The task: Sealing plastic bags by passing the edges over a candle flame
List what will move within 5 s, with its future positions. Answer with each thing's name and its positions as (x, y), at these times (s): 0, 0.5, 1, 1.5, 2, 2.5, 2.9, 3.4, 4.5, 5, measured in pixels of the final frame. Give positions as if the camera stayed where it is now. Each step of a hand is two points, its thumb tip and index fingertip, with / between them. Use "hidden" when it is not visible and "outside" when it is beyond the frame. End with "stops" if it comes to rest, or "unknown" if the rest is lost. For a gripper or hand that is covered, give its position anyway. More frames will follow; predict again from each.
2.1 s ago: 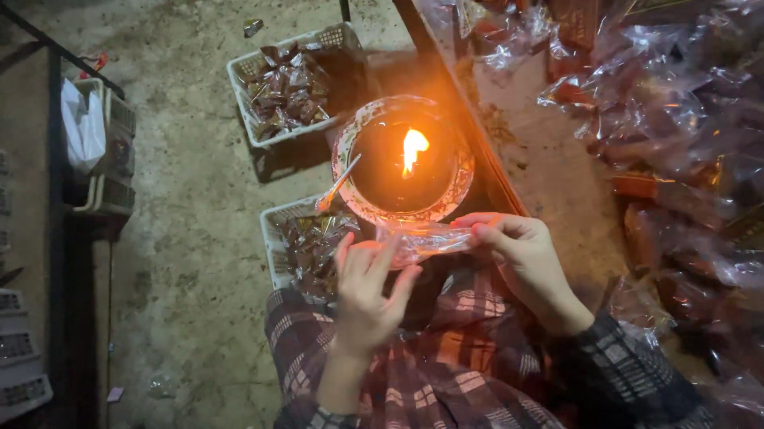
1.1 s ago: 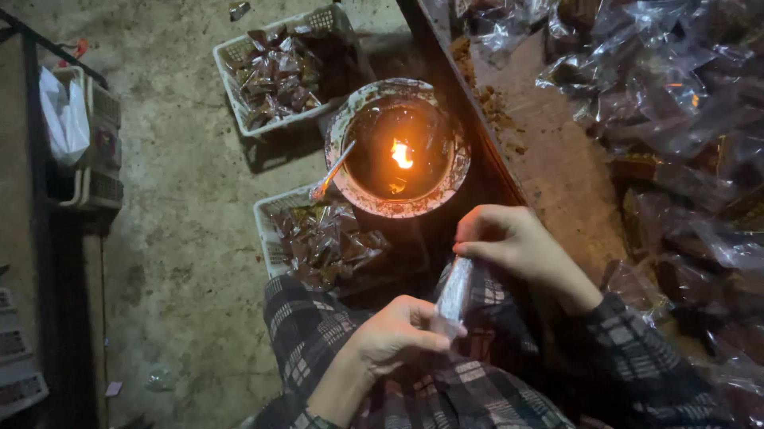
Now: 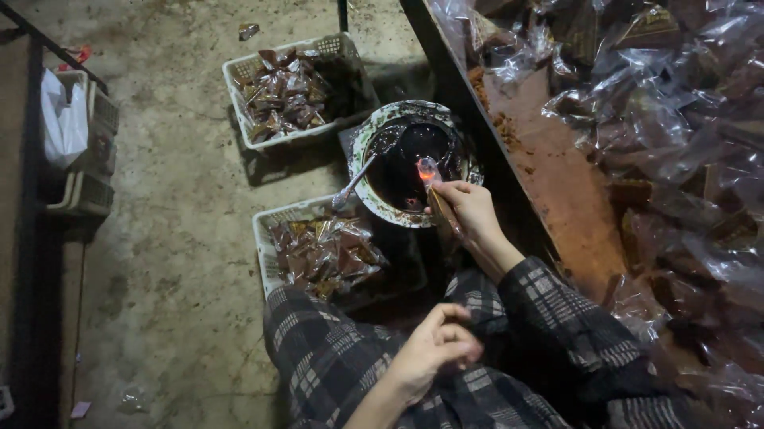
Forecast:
brown triangular snack in clear plastic bag: (441, 205) (414, 233) (387, 280) hidden hidden hidden hidden hidden hidden hidden
brown triangular snack in clear plastic bag: hidden hidden hidden hidden (506, 249) (458, 255) (462, 257) (463, 279) (425, 247) (431, 252)
left hand: (466, 340)/(470, 325) (417, 256)/(412, 230) (394, 302)/(380, 279) (367, 299)/(362, 281) (511, 288)/(477, 233) (449, 264)/(439, 239) (417, 242)/(421, 228) (419, 242)/(432, 251) (440, 264)/(397, 233) (433, 252)/(436, 246)
right hand: (442, 187)/(438, 193) (435, 242)/(451, 255) (502, 201)/(502, 178) (668, 169)/(683, 159) (561, 264)/(543, 220) (465, 249)/(475, 246) (489, 233)/(499, 242) (498, 235)/(499, 258) (456, 273)/(460, 252) (449, 269)/(453, 259)

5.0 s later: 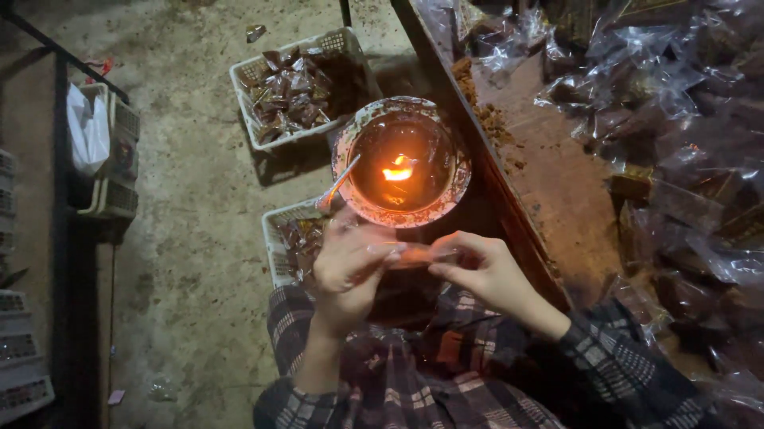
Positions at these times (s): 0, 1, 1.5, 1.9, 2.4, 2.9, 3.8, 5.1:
brown triangular snack in clear plastic bag: (408, 254) (412, 250) (425, 245) (441, 254) (465, 291) (425, 302) (423, 223) hidden
brown triangular snack in clear plastic bag: (633, 184) (633, 184) (633, 184) (633, 184) (633, 184) (633, 184) (633, 184) (650, 195)
left hand: (405, 256)/(408, 250) (399, 256)/(404, 256) (365, 242)/(364, 251) (446, 260)/(443, 257) (450, 345)/(463, 329) (426, 321)/(438, 338) (437, 289)/(465, 287) (329, 285)/(332, 268)
right hand: (431, 270)/(436, 259) (440, 277)/(445, 245) (466, 249)/(479, 257) (457, 274)/(456, 256) (479, 252)/(481, 229) (441, 280)/(428, 274) (420, 197)/(419, 206) (641, 202)/(650, 182)

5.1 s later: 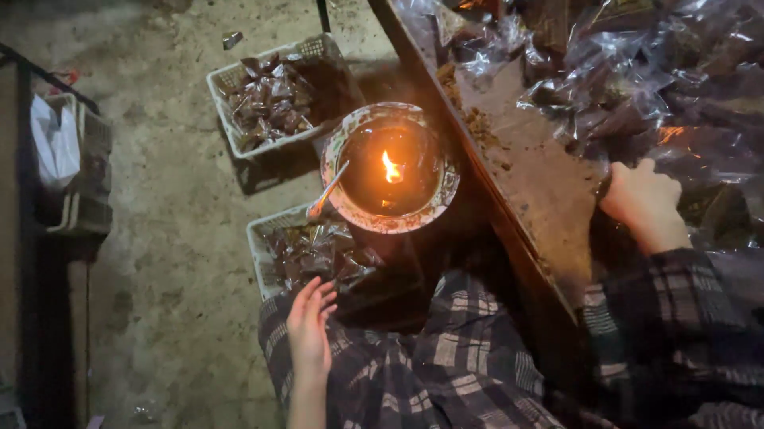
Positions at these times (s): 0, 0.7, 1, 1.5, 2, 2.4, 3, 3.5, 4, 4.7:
brown triangular snack in clear plastic bag: (621, 191) (412, 248) (379, 265) (361, 270) (377, 272) (379, 283) (407, 277) (413, 320) (410, 233) (370, 250)
left hand: (317, 298)/(319, 281) (415, 290)/(404, 268) (284, 281)/(293, 248) (337, 259)/(346, 279) (379, 292)/(362, 269) (373, 297)/(370, 291) (377, 290)/(361, 299) (420, 349)/(434, 324) (440, 362)/(438, 370) (385, 262)/(392, 246)
right hand: (614, 197)/(621, 177) (439, 252)/(448, 217) (416, 288)/(416, 242) (401, 287)/(407, 276) (431, 263)/(415, 237) (433, 262)/(426, 253) (442, 266)/(468, 268) (421, 318)/(398, 305) (413, 205)/(404, 213) (395, 241)/(404, 256)

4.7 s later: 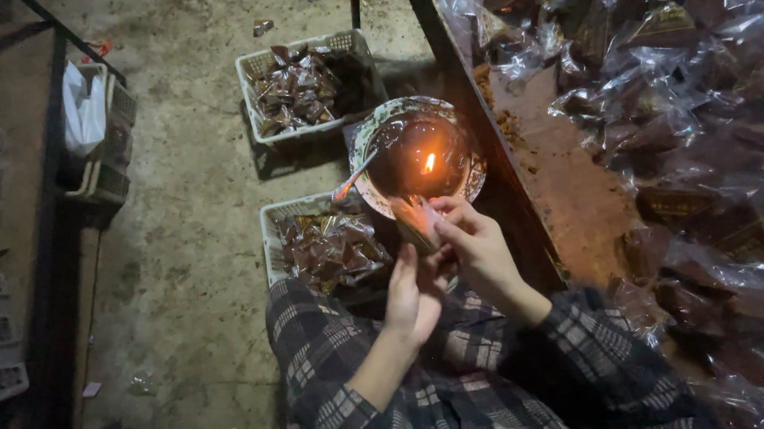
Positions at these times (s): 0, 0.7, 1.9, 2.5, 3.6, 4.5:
brown triangular snack in clear plastic bag: (417, 224) (362, 259) hidden hidden hidden hidden
brown triangular snack in clear plastic bag: (676, 203) (676, 203) (413, 252) (439, 248) (455, 248) (471, 288)
left hand: (413, 247)/(420, 233) (349, 275)/(347, 258) (373, 233)/(389, 251) (417, 274)/(410, 271) (471, 262)/(459, 237) (454, 334)/(459, 325)
right hand: (431, 224)/(437, 240) (574, 201)/(579, 174) (433, 280)/(440, 271) (485, 249)/(488, 254) (477, 250)/(484, 254) (488, 251)/(487, 238)

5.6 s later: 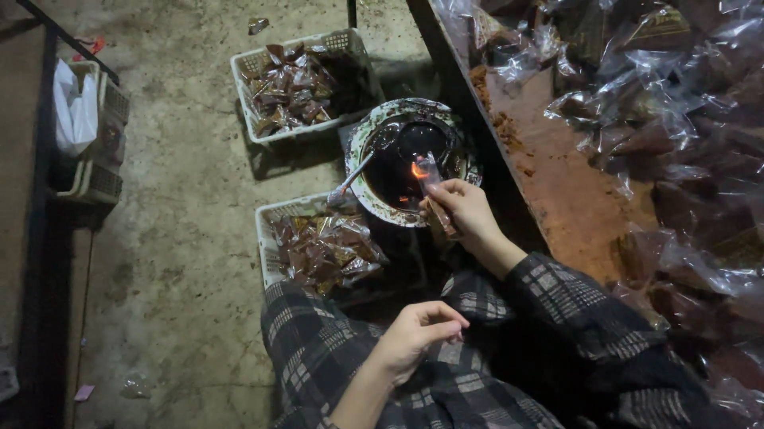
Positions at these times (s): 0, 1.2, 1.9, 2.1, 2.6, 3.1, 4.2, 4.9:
brown triangular snack in clear plastic bag: (685, 203) hidden (622, 152) (562, 210) (499, 249) (462, 245) (453, 243) (452, 243)
clear plastic bag with yellow print: hidden hidden (585, 95) (474, 158) (394, 228) (387, 229) (366, 232) (375, 223)
left hand: (457, 326)/(464, 325) (364, 289)/(376, 273) (429, 285)/(441, 271) (464, 264)/(460, 230) (461, 264)/(449, 262) (381, 242)/(399, 230) (434, 252)/(428, 223) (436, 251)/(410, 222)
right hand: (435, 188)/(431, 196) (607, 151)/(635, 119) (630, 153)/(636, 137) (574, 215)/(562, 194) (486, 268)/(482, 232) (487, 259)/(490, 235) (460, 267)/(467, 258) (450, 270)/(470, 271)

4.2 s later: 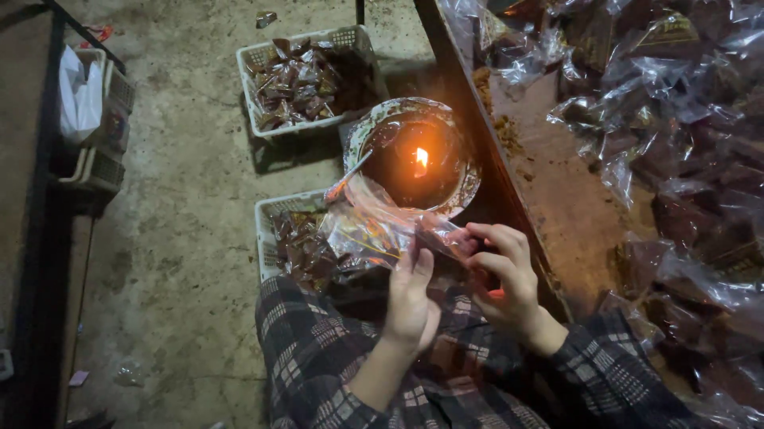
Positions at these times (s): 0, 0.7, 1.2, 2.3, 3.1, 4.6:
brown triangular snack in clear plastic bag: (451, 242) (450, 241) (446, 246) (421, 233) (433, 261) (414, 259)
clear plastic bag with yellow print: (364, 226) (373, 218) (389, 230) hidden hidden hidden
left hand: (432, 249)/(426, 220) (433, 248)/(408, 219) (469, 270)/(462, 243) (449, 253)/(438, 244) (409, 297)/(342, 204) (404, 255)/(367, 220)
right hand: (457, 266)/(464, 257) (446, 269)/(466, 271) (446, 268)/(466, 265) (424, 287)/(425, 257) (460, 300)/(461, 254) (465, 254)/(458, 270)

